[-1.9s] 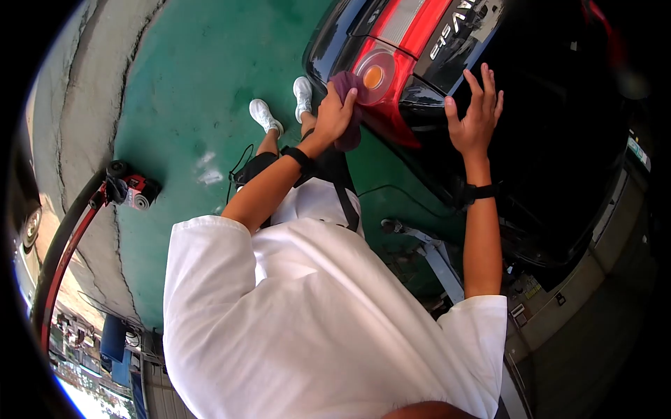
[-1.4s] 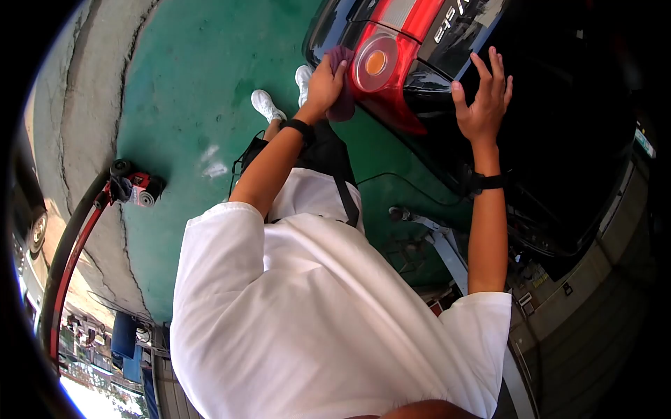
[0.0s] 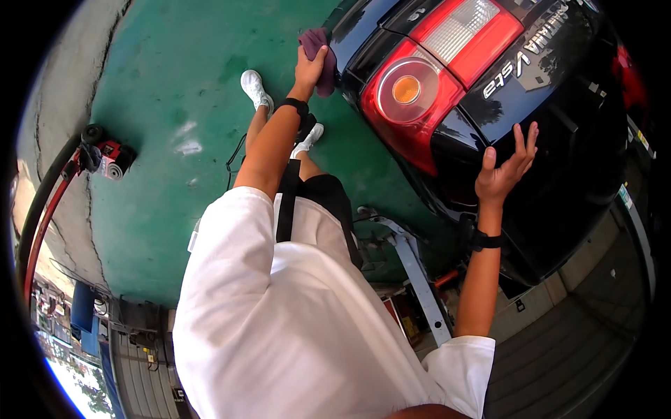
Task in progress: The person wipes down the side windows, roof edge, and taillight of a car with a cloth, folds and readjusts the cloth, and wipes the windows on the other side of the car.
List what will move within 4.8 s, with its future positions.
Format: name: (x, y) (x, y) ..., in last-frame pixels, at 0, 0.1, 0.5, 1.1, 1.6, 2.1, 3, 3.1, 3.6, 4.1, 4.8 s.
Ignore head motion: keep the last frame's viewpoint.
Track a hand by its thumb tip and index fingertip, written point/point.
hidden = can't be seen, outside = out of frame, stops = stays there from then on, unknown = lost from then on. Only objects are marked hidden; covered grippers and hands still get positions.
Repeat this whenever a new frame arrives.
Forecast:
maroon cleaning cloth: (320, 59) (325, 75) (378, 143) (373, 132) (363, 109) (370, 125) (242, 291) (235, 298) (237, 324) (300, 325) (319, 332)
left hand: (324, 47)/(310, 43) (323, 58)/(312, 53) (368, 125)/(377, 131) (372, 129)/(351, 114) (356, 104)/(344, 90) (381, 142)/(353, 108) (252, 301)/(236, 293) (249, 308)/(232, 301) (251, 324)/(253, 319) (305, 305)/(307, 300) (320, 323)/(318, 323)

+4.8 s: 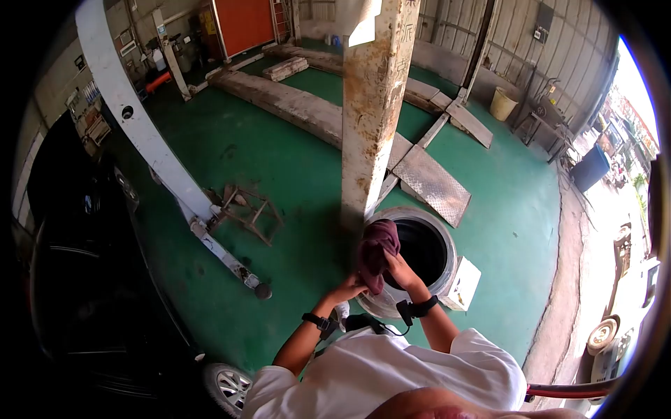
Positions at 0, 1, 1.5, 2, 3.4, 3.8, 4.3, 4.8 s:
maroon cleaning cloth: (376, 251) (368, 89) (364, 106) (354, 74) (384, 103) (384, 133) (368, 194) (288, 108)
left hand: (370, 288)/(372, 272) (354, 93)/(351, 104) (365, 108)/(368, 113) (347, 85)/(348, 73) (355, 75)/(353, 63) (340, 76)/(342, 72) (337, 128)/(343, 123) (285, 127)/(288, 124)
right hand: (380, 256)/(372, 248) (383, 84)/(401, 82) (360, 115)/(371, 103) (350, 83)/(358, 69) (391, 96)/(404, 86) (393, 119)/(403, 108) (365, 187)/(369, 178) (289, 104)/(292, 95)

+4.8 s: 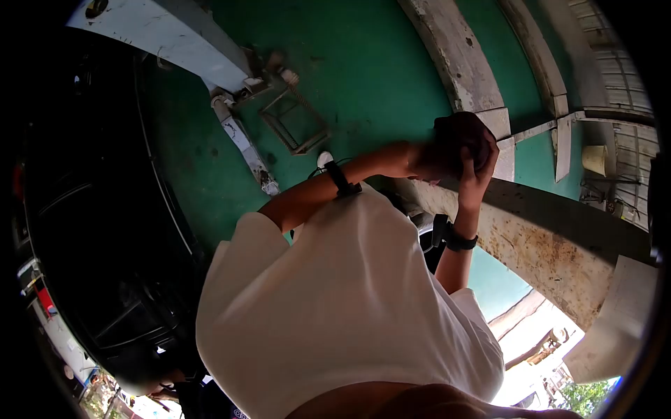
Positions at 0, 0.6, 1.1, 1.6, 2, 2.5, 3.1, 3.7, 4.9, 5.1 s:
maroon cleaning cloth: (457, 144) (411, 31) outside outside outside hidden hidden hidden hidden hidden
left hand: (428, 178)/(435, 168) (393, 29)/(385, 10) outside outside outside unknown
right hand: (465, 149)/(483, 131) (444, 42)/(445, 34) outside outside outside unknown

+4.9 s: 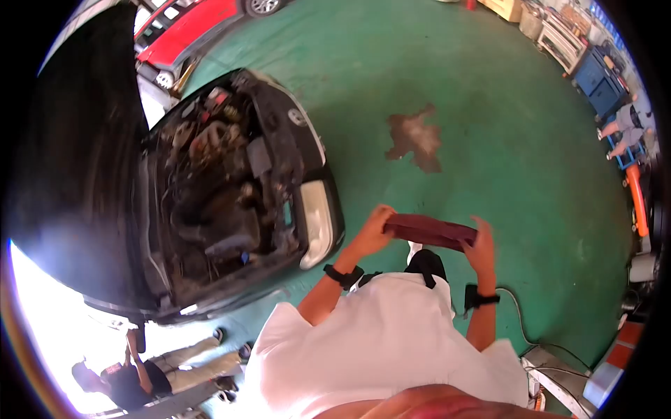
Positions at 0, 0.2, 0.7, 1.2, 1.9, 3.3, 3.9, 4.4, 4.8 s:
maroon cleaning cloth: (430, 230) (388, 134) (372, 56) (339, 20) (260, 21) (204, 81) (187, 93) (161, 114) (164, 112)
left hand: (392, 231)/(396, 218) (355, 137)/(359, 124) (362, 66)/(370, 63) (309, 29)/(300, 22) (252, 35)/(254, 37) (212, 81)/(213, 85) (190, 87)/(190, 92) (169, 104)/(166, 108) (176, 95)/(176, 100)
right hand: (472, 236)/(482, 220) (424, 151)/(427, 143) (370, 46)/(373, 46) (340, 25)/(339, 23) (264, 12)/(260, 16) (203, 79)/(204, 83) (186, 90)/(187, 94) (161, 113)/(157, 118) (167, 112)/(159, 116)

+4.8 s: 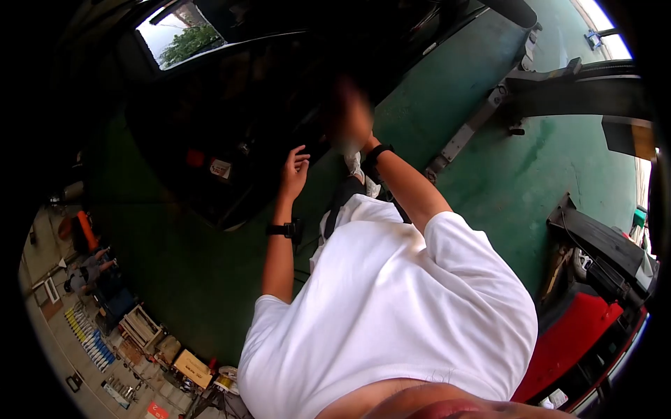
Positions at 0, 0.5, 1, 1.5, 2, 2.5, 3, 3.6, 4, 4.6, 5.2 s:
maroon cleaning cloth: (338, 108) outside outside (378, 6) outside (368, 12) hidden hidden hidden (432, 26) (477, 23)
left hand: (308, 161)/(305, 147) (282, 112)/(282, 109) (240, 37)/(248, 25) (247, 20)/(257, 10) (228, 79)/(216, 89) (225, 74)/(223, 87) (226, 65)/(228, 79) (265, 70)/(254, 68) (357, 76)/(348, 70) (431, 22)/(421, 1) outside
right hand: (332, 111)/(340, 89) (378, 3)/outside outside (387, 6)/outside (335, 4)/outside (370, 32)/(365, 20) (351, 4)/outside (341, 34)/(336, 14) (375, 40)/(368, 22) (432, 27)/(427, 15) (470, 25)/(462, 6)

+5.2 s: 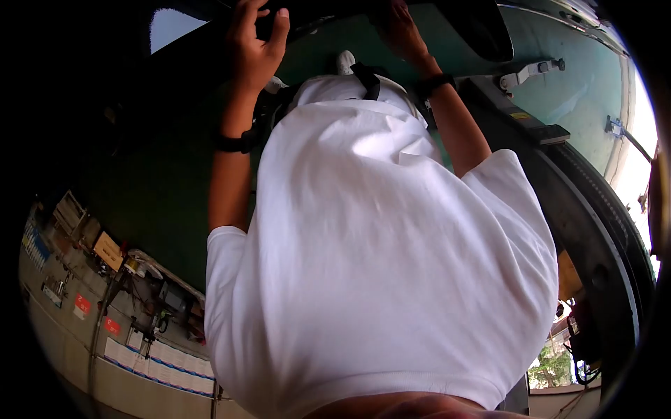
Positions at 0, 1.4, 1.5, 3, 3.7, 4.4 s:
maroon cleaning cloth: (386, 21) (517, 54) (517, 42) outside (513, 22) (488, 8)
right hand: (374, 20)/outside (515, 54)/(526, 44) (504, 42)/(518, 27) (479, 6)/outside (521, 42)/(517, 2) (527, 45)/(521, 9)

